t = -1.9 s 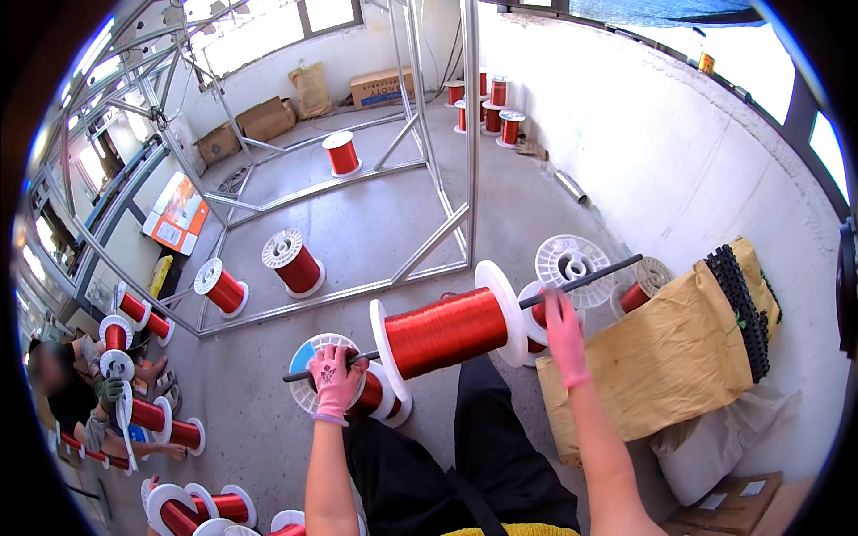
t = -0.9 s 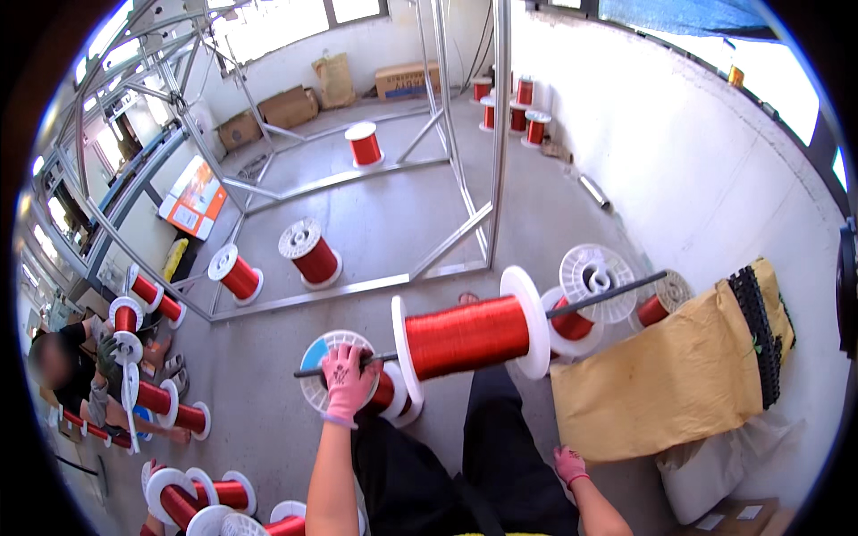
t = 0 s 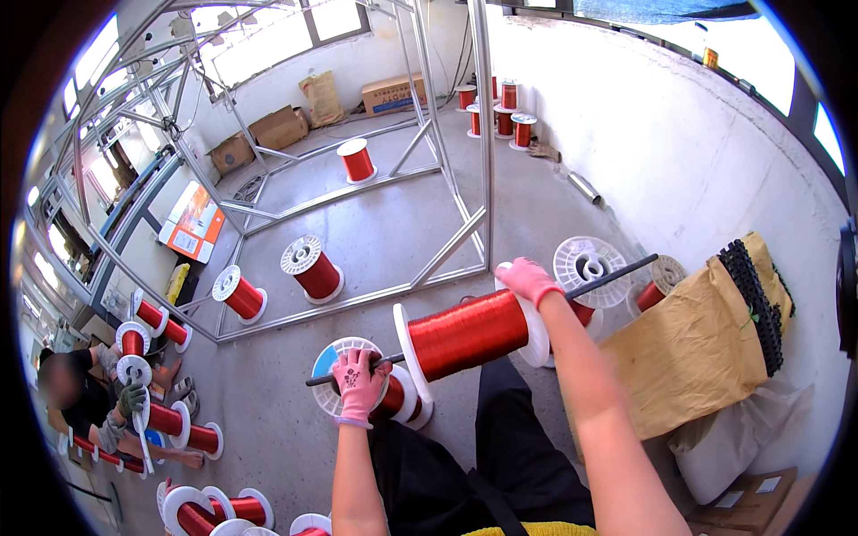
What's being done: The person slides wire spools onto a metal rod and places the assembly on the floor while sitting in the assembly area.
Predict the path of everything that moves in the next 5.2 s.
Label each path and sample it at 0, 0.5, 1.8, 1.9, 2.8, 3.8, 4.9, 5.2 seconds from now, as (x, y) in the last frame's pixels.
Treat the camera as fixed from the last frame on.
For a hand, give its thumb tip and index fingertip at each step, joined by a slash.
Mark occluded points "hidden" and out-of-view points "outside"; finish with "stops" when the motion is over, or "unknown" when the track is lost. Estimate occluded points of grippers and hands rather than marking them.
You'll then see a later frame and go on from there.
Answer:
right hand: (507, 254)/(519, 254) (541, 381)/(547, 372) (502, 267)/(514, 273) (504, 269)/(515, 274) (567, 433)/(567, 428) (528, 344)/(535, 329) (518, 259)/(537, 252) (504, 274)/(517, 272)

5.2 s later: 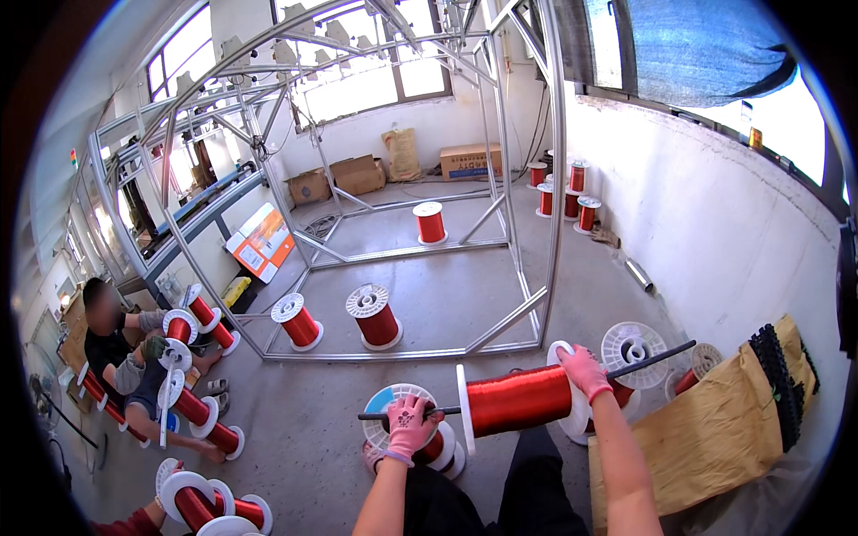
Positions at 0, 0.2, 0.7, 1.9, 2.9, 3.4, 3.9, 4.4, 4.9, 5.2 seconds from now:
large white spool of red wire: (517, 399) (518, 400) (513, 404) (517, 401) (544, 402) (523, 402) stops
right hand: (557, 350)/(568, 351) (560, 350)/(569, 351) (583, 484)/(588, 486) (556, 342)/(565, 347) (580, 510)/(584, 503) (586, 471)/(588, 469) (623, 370)/(619, 365) (561, 340)/(569, 346) (583, 512)/(592, 510) (592, 484)/(595, 480)

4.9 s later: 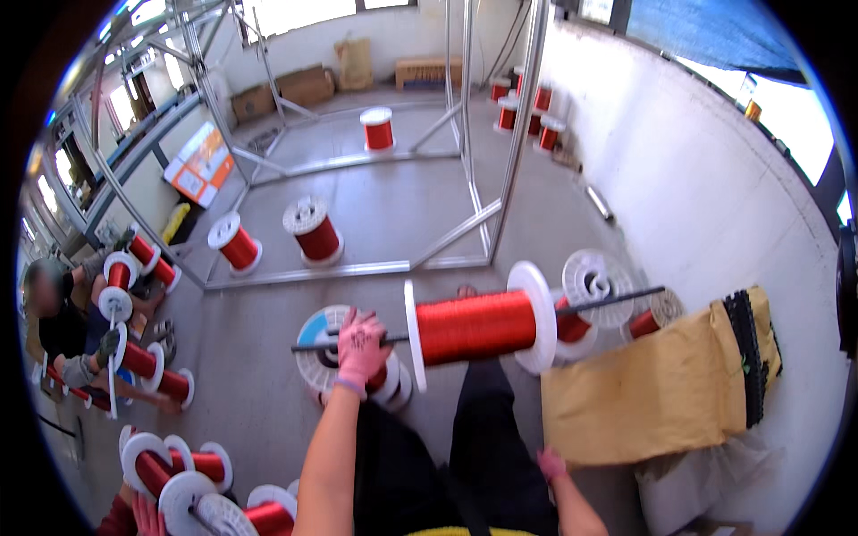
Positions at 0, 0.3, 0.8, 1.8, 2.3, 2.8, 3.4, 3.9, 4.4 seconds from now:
right hand: (541, 450)/(550, 447) (551, 421)/(553, 417) (557, 262)/(574, 250) (549, 448)/(554, 447) (587, 364)/(582, 367) (530, 266)/(540, 271) (551, 449)/(554, 447) (559, 431)/(563, 433) (535, 259)/(553, 255)

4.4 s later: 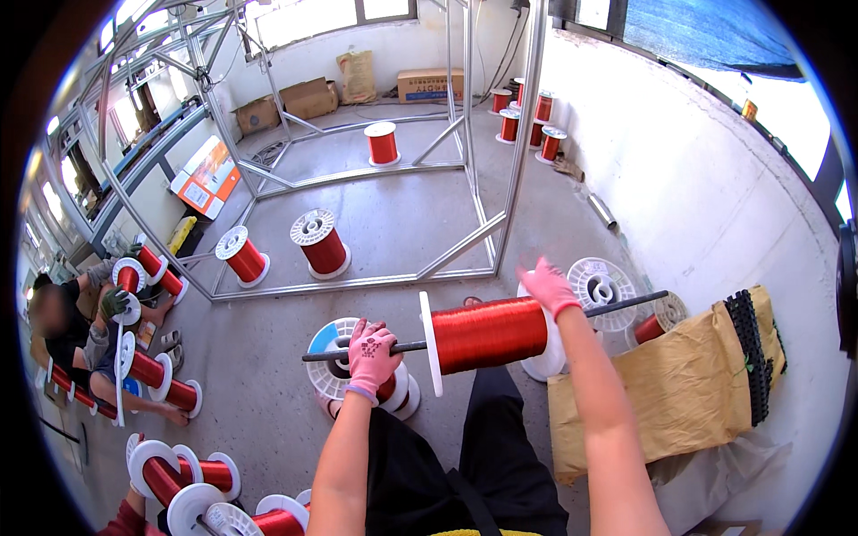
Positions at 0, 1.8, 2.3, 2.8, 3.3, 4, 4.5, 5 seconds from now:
right hand: (530, 268)/(547, 263) (532, 275)/(544, 279) (547, 427)/(551, 416) (550, 447)/(548, 444) (594, 280)/(604, 270) (543, 368)/(553, 364) (551, 434)/(557, 435) (605, 323)/(602, 317)

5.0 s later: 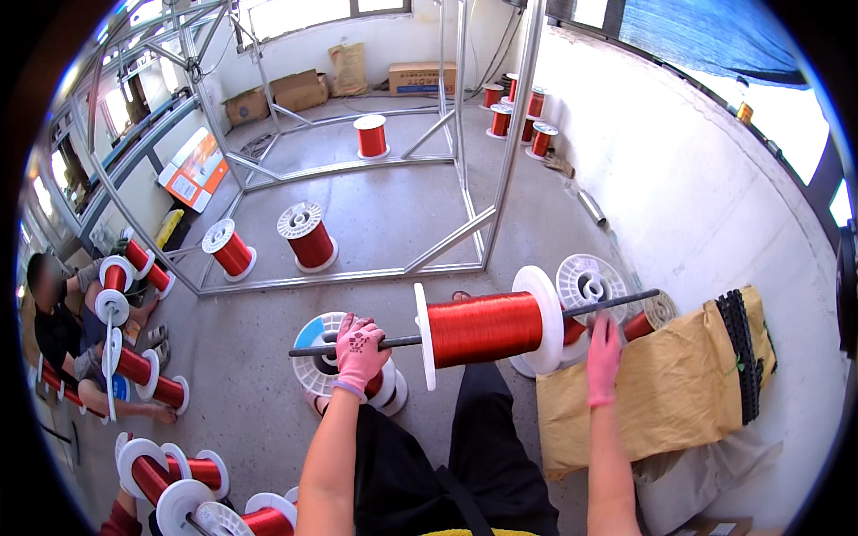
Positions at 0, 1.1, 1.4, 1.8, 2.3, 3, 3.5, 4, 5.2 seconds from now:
left hand: (387, 350)/(381, 342) outside unknown
right hand: (599, 321)/(596, 315) (521, 272)/(527, 276) (519, 270)/(526, 273) (519, 271)/(525, 276) (518, 270)/(525, 274) (517, 270)/(526, 274) (517, 269)/(527, 273) (524, 272)/(532, 275) (522, 438)/(521, 433)

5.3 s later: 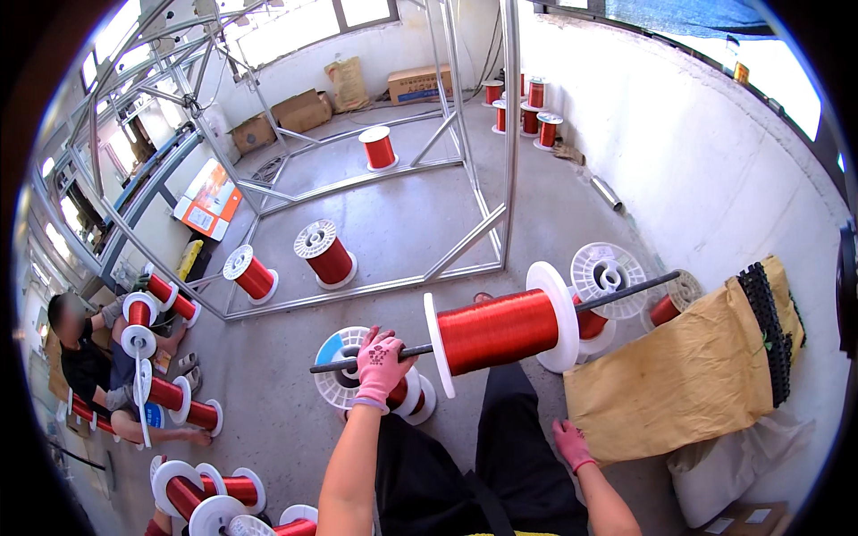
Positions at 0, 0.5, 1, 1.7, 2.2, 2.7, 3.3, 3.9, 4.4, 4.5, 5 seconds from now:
right hand: (556, 428)/(557, 427) (558, 249)/(583, 239) (558, 320)/(567, 308) (576, 411)/(576, 412) (539, 261)/(557, 261) (559, 418)/(562, 411) (574, 411)/(576, 413) (542, 262)/(551, 274) (574, 440)/(577, 437) (561, 449)/(564, 451) (565, 431)/(570, 438)

